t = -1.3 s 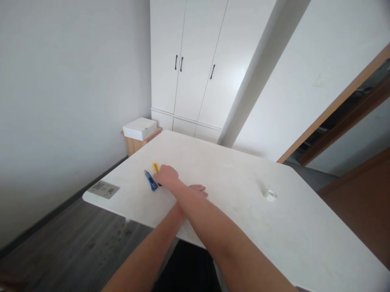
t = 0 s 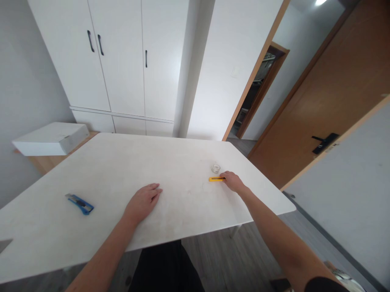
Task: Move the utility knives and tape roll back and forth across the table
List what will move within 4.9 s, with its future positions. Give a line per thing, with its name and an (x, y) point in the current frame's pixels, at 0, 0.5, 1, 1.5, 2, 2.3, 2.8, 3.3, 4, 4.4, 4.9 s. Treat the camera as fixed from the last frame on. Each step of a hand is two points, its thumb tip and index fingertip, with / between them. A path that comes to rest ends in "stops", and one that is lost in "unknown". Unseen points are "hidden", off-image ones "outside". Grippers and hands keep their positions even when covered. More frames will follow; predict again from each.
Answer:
blue utility knife: (80, 204) (80, 204) (121, 183) (226, 188) (231, 184) stops
right hand: (224, 181)/(220, 177) (117, 190)/(120, 190) (134, 187)/(134, 185) (230, 188)/(227, 186) (185, 191)/(184, 186) (179, 192)/(179, 186) stops

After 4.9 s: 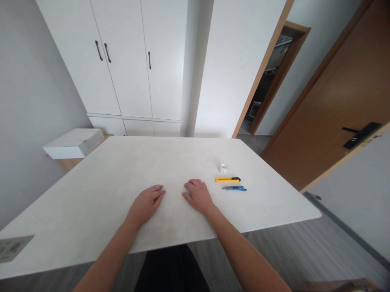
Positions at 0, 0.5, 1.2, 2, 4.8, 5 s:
yellow utility knife: (228, 179) (228, 179) (223, 181) (222, 160) (103, 190) (103, 190)
blue utility knife: (235, 188) (235, 188) (229, 179) (225, 162) (95, 204) (95, 204)
white tape roll: (224, 168) (224, 168) (224, 168) (223, 169) (126, 186) (126, 186)
right hand: (184, 193)/(185, 187) (218, 186)/(215, 184) (233, 182)/(226, 177) (223, 168)/(224, 160) (111, 177)/(119, 167) (162, 171)/(160, 169)

